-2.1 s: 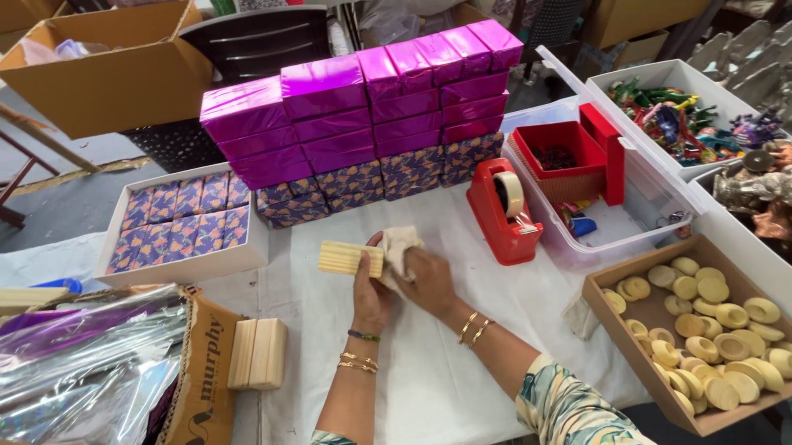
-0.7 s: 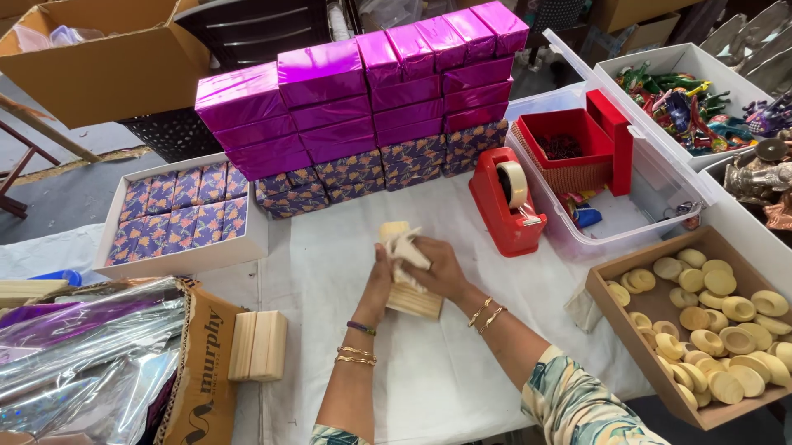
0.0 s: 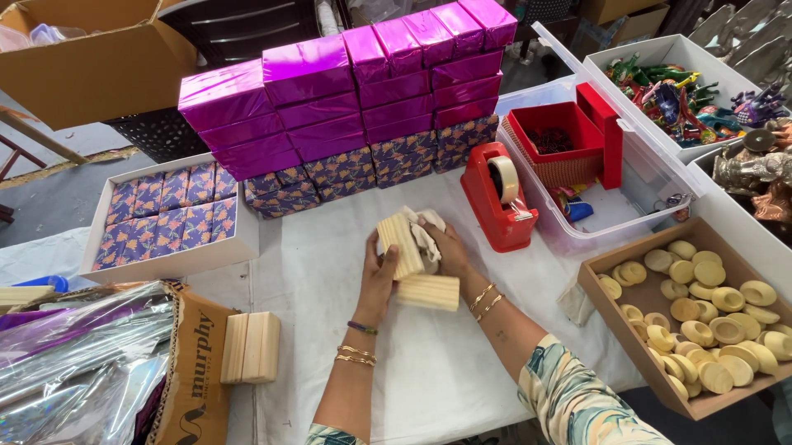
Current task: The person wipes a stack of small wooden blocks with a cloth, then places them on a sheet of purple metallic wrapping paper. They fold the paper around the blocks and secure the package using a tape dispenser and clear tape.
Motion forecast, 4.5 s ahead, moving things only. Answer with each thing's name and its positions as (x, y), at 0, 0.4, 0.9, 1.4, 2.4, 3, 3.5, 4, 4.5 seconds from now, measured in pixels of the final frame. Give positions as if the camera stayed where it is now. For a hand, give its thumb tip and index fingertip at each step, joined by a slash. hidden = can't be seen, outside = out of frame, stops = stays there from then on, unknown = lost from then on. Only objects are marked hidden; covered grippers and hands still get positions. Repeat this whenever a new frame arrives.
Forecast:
ribbed wooden box with swivel lid: (411, 262) (390, 268) (388, 271) (337, 258) (366, 272) (376, 269) (383, 273) (385, 271) (359, 264)
cream wiping cloth: (426, 235) (405, 238) (410, 251) (353, 281) (382, 232) (404, 259) (449, 235) (545, 251) (627, 241)
left hand: (397, 246)/(393, 230) (390, 243)/(385, 227) (386, 245)/(391, 231) (344, 239)/(358, 226) (340, 241)/(366, 228) (367, 241)/(372, 225) (390, 255)/(382, 236) (393, 254)/(384, 236) (355, 242)/(348, 232)
right hand: (422, 219)/(413, 221) (400, 234)/(396, 236) (405, 252)/(397, 249) (364, 304)/(360, 294) (382, 262)/(388, 260) (401, 245)/(390, 246) (449, 229)/(457, 217) (567, 295)/(544, 276) (631, 238)/(636, 227)

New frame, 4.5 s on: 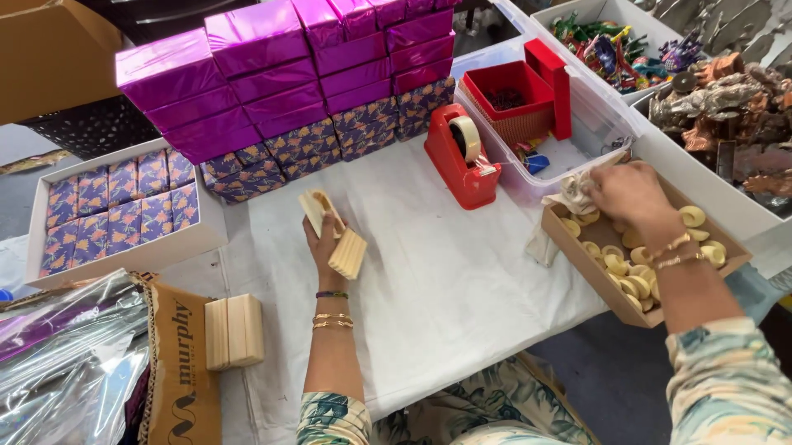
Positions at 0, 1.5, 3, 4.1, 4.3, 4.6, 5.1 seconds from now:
ribbed wooden box with swivel lid: (335, 235) (358, 243) (335, 254) (335, 259) (337, 255) stops
small round wooden cup: hidden hidden (330, 229) (333, 238) (337, 243) (337, 243) (348, 238)
left hand: (329, 212)/(320, 205) (363, 226)/(352, 225) (325, 240)/(326, 214) (335, 239)/(332, 234) (313, 224)/(312, 216) (338, 287)/(321, 234) (329, 289)/(301, 231)
right hand: (585, 184)/(588, 174) (601, 237)/(609, 204) (343, 217)/(340, 211) (329, 197)/(331, 195) (352, 188)/(356, 181) (575, 148)/(583, 146) (360, 230)/(350, 208)

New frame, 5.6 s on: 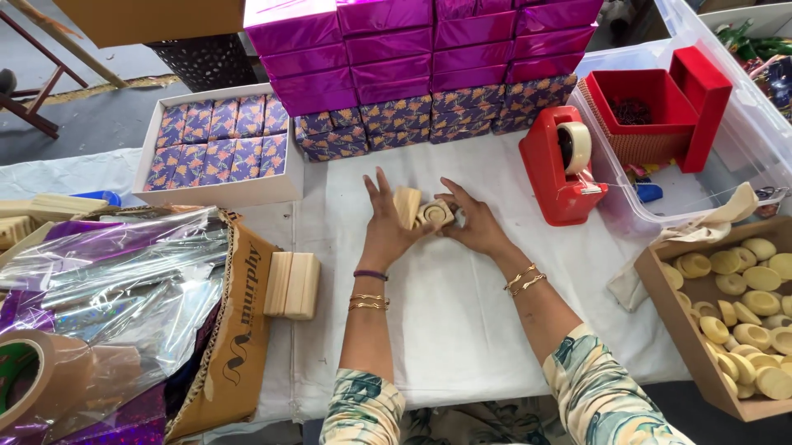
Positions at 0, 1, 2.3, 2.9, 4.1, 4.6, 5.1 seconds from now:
ribbed wooden box with swivel lid: (421, 211) (422, 229) (423, 229) (422, 229) (423, 229) (470, 184) (474, 178)
purple and silver foil wrapping sheet: (134, 274) (134, 274) (146, 270) (141, 236) (113, 255) (382, 239) (394, 254)
crinkled purple and silver foil sheet: hidden hidden hidden (142, 238) (114, 258) (383, 239) (394, 254)
left hand: (434, 220)/(370, 168) (301, 246)/(294, 240) (187, 277)/(199, 252) (85, 224)/(70, 229) outside (452, 224)/(442, 222) (421, 256)/(398, 215)
right hand: (438, 234)/(441, 180) (438, 245)/(432, 213) (438, 246)/(435, 214) (438, 247)/(435, 213) (438, 248)/(436, 214) (472, 202)/(489, 180) (441, 218)/(452, 205)

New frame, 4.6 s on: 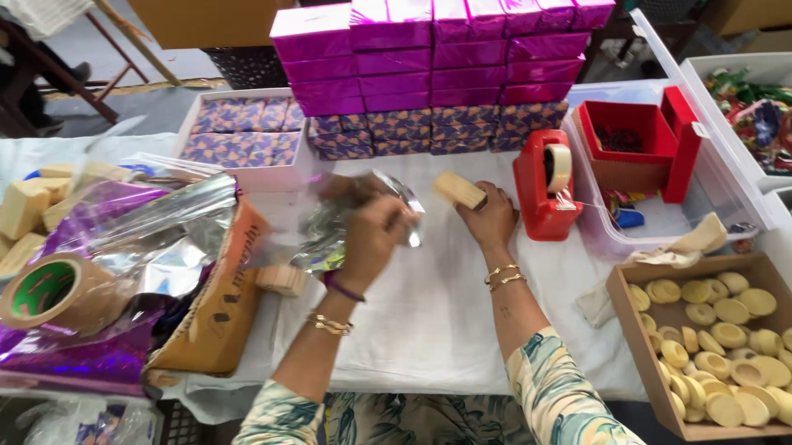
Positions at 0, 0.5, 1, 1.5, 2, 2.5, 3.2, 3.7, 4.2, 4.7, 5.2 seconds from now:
purple and silver foil wrapping sheet: (353, 220) (378, 245) (382, 228) (379, 228) (389, 229) (373, 227) (364, 212) (381, 232) (368, 228) (384, 236) (414, 250)
crinkled purple and silver foil sheet: (353, 220) (377, 246) (385, 235) (384, 236) (402, 248) (400, 250) (396, 254) (287, 189) (164, 254) (138, 228) (126, 223)
left hand: (415, 214)/(408, 212) (403, 251)/(386, 211) (390, 218)/(373, 189) (398, 217)/(396, 218) (385, 211)/(384, 214) (386, 213)/(379, 214) (405, 222)/(399, 201) (252, 212)/(253, 199) (145, 264)/(137, 249) (197, 239)/(179, 229) (210, 215)/(189, 206)
right hand: (456, 206)/(475, 187) (424, 217)/(437, 207) (422, 220)/(431, 198) (413, 214)/(418, 189) (426, 210)/(434, 196) (415, 208)/(419, 199) (429, 205)/(414, 191) (398, 252)/(395, 224) (400, 248)/(396, 227) (399, 248)/(396, 225) (419, 242)/(425, 220)

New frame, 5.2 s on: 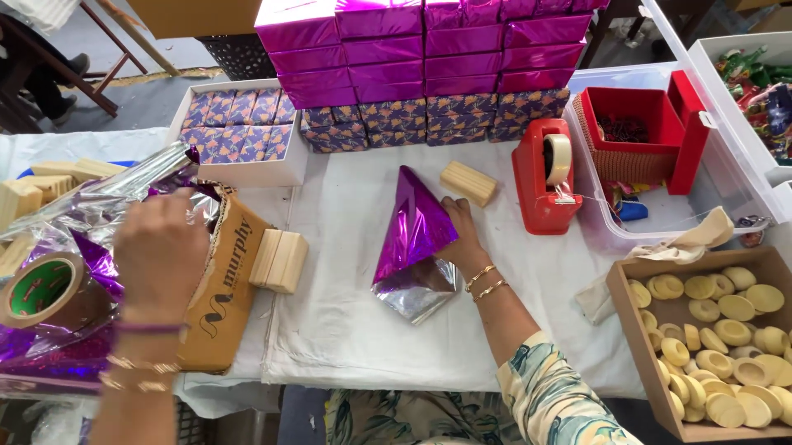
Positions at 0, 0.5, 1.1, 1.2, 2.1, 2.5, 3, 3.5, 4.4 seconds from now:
ribbed wooden box with swivel lid: (468, 183) (468, 183) (476, 178) (465, 181) (417, 219) (419, 224) (420, 228) hidden hidden
purple and silver foil wrapping sheet: (415, 245) (407, 236) (405, 226) (407, 223) (414, 248) (409, 242) (409, 244) (409, 204) (405, 206)
crinkled purple and silver foil sheet: (124, 222) (161, 225) stops
left hand: (206, 213)/(185, 205) (385, 225)/(380, 202) (396, 216)/(379, 182) (400, 223)/(381, 189) (402, 239)/(397, 205) (405, 243)/(393, 214) (407, 226)/(403, 204) (410, 266)/(413, 200) (383, 200)/(353, 173)
right hand: (419, 237)/(426, 214) (427, 233)/(439, 218) (473, 194)/(487, 170) (472, 189)/(478, 169) (427, 235)/(421, 199) (430, 294)/(421, 265) (434, 270)/(425, 264) (428, 219)/(422, 210) (434, 205)/(437, 196)

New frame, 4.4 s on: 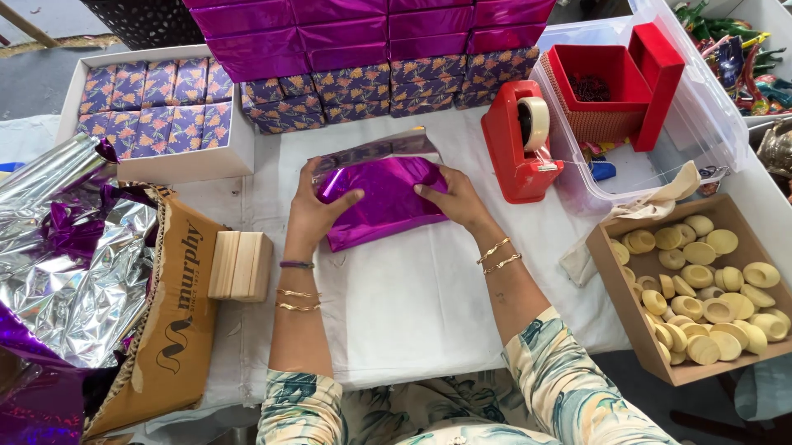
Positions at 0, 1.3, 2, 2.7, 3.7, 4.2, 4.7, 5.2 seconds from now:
purple and silver foil wrapping sheet: (380, 192) (390, 188) (392, 189) (390, 197) (393, 205) (398, 207) (397, 213) (394, 216)
left hand: (357, 189)/(317, 160) (408, 248)/(400, 204) (364, 248)/(347, 202) (386, 259)/(379, 229) (392, 246)/(385, 227) (385, 240)/(379, 236) (385, 272)/(388, 265) (383, 273)/(380, 255)
right hand: (415, 189)/(415, 178) (421, 194)/(426, 173) (415, 237)/(405, 200) (424, 229)/(418, 172) (420, 244)/(409, 199) (419, 240)/(423, 232) (429, 275)/(416, 255) (427, 272)/(422, 254)

